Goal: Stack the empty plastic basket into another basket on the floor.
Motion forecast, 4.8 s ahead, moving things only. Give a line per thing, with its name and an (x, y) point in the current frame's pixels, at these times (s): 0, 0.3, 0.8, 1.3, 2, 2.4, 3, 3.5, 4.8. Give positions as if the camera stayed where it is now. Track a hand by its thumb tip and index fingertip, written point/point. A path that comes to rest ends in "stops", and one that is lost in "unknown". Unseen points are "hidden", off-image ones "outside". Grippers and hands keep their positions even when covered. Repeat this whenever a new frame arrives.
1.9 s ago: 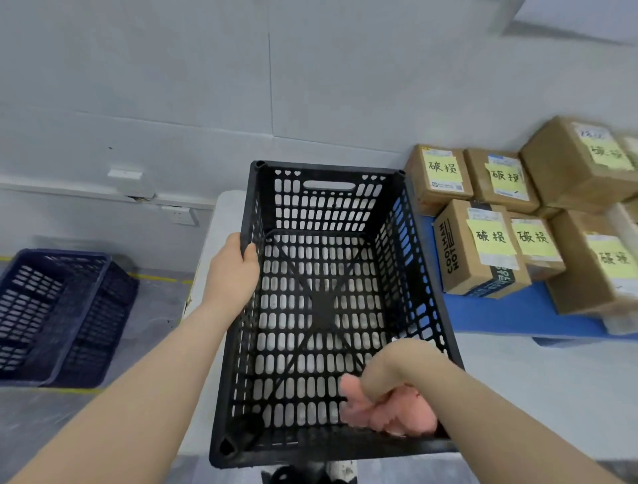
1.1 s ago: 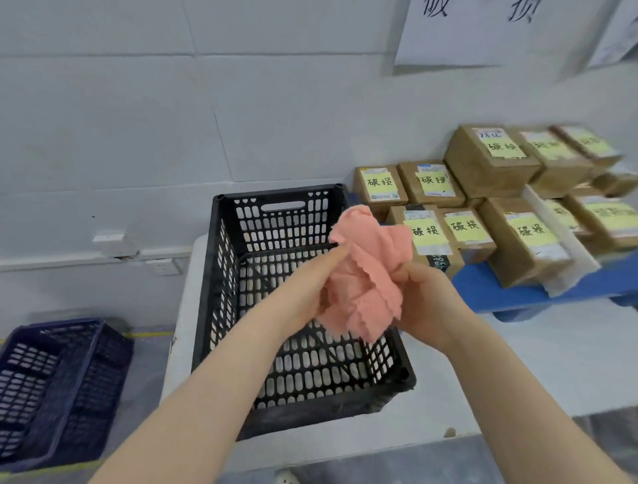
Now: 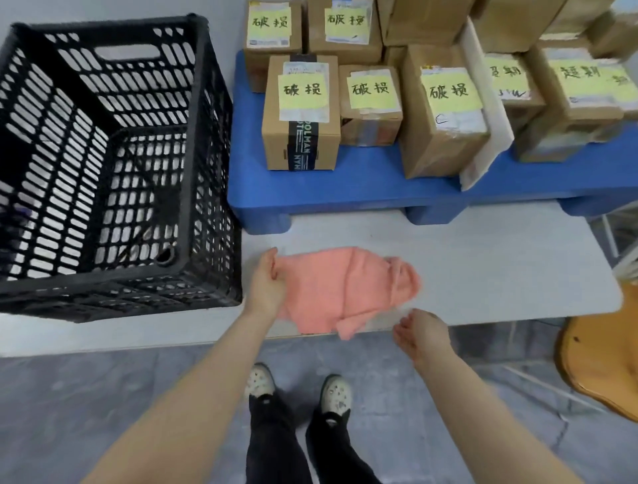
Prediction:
pink cloth: (344, 289) (335, 290) (337, 305) (341, 295) (371, 246) (367, 260) (366, 259) (350, 284) (336, 285)
left hand: (277, 276)/(275, 253) (310, 309)/(298, 311) (264, 299)/(263, 280) (283, 266)/(272, 267) (272, 233)/(282, 226) (257, 223)/(265, 225) (282, 221)/(275, 209) (282, 306)/(273, 288) (313, 346)/(328, 302)
right hand: (410, 316)/(403, 314) (385, 267)/(399, 260) (406, 311)/(400, 306) (404, 277)/(403, 286) (475, 223)/(464, 225) (457, 226)/(448, 223) (460, 226)/(461, 199) (428, 303)/(431, 294) (404, 277)/(417, 286)

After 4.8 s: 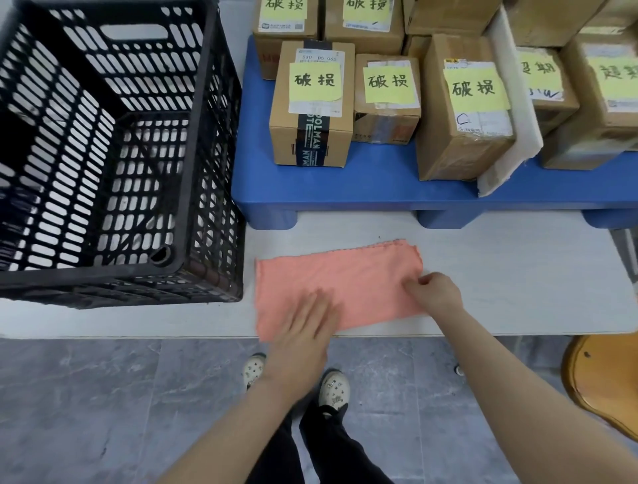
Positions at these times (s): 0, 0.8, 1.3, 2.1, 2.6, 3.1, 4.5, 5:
black plastic basket: (118, 160) (118, 160) (118, 160) (118, 160) (118, 160) (118, 160) (138, 182) (143, 171)
pink cloth: (339, 286) (331, 288) (332, 293) (316, 234) (327, 285) (328, 281) (251, 274) hidden
left hand: (312, 348)/(330, 304) (329, 339)/(328, 322) (335, 316)/(333, 321) (262, 210)/(274, 195) (290, 337)/(296, 320) (289, 301)/(287, 288) outside outside
right hand: (411, 282)/(424, 294) (397, 272)/(400, 242) (349, 265)/(349, 262) (358, 208)/(362, 207) (375, 322)/(368, 309) (361, 293)/(367, 275) (177, 158)/(182, 96) (200, 153)/(194, 92)

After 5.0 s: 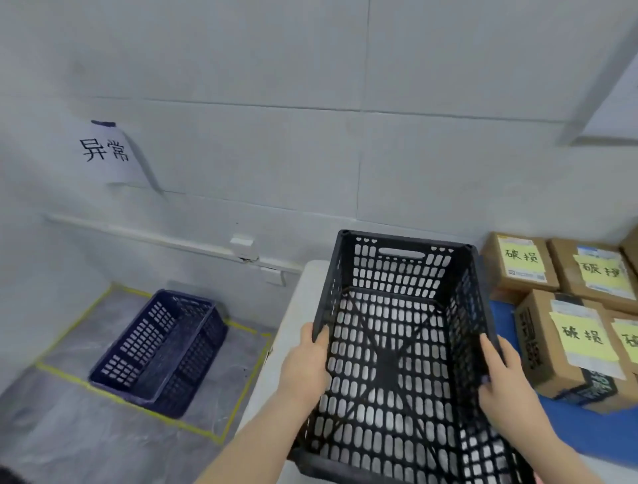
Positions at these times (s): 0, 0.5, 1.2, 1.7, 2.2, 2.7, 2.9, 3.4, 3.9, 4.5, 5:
black plastic basket: (399, 364) (277, 340) (97, 327) (121, 317) (137, 325) (139, 329) (140, 329) (136, 329) (134, 330) stops
left hand: (313, 363)/(325, 322) (177, 355)/(188, 319) (1, 328)/(24, 304) (53, 316)/(66, 297) (83, 331)/(97, 312) (85, 339)/(102, 319) (87, 340)/(102, 320) (94, 328)/(103, 310) (90, 334)/(102, 314) (94, 330)/(101, 310) (93, 330)/(98, 310)
right hand: (485, 380)/(487, 331) (345, 341)/(336, 293) (137, 324)/(146, 292) (148, 315)/(158, 293) (159, 325)/(169, 308) (152, 330)/(162, 312) (150, 330)/(161, 312) (145, 331)/(156, 313) (147, 330)/(159, 313) (146, 327)/(159, 311) (142, 327)/(153, 309)

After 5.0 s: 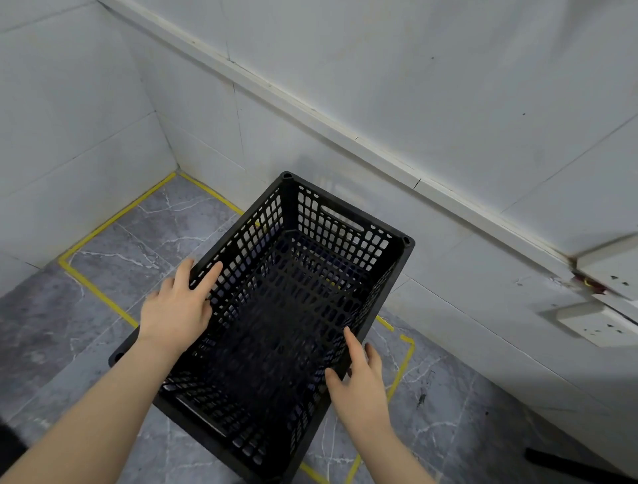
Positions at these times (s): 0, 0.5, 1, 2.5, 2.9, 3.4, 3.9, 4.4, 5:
left hand: (202, 310)/(214, 268) (182, 307)/(188, 272) (162, 333)/(178, 287) (170, 314)/(181, 275) (170, 309)/(182, 273) (172, 326)/(189, 274) (174, 327)/(189, 277) (186, 317)/(188, 281) (200, 315)/(181, 275)
right hand: (330, 365)/(349, 321) (343, 369)/(356, 324) (332, 383)/(346, 336) (334, 369)/(358, 324) (335, 370)/(358, 323) (334, 374)/(363, 325) (345, 369)/(376, 317) (338, 370)/(375, 319) (326, 360)/(374, 317)

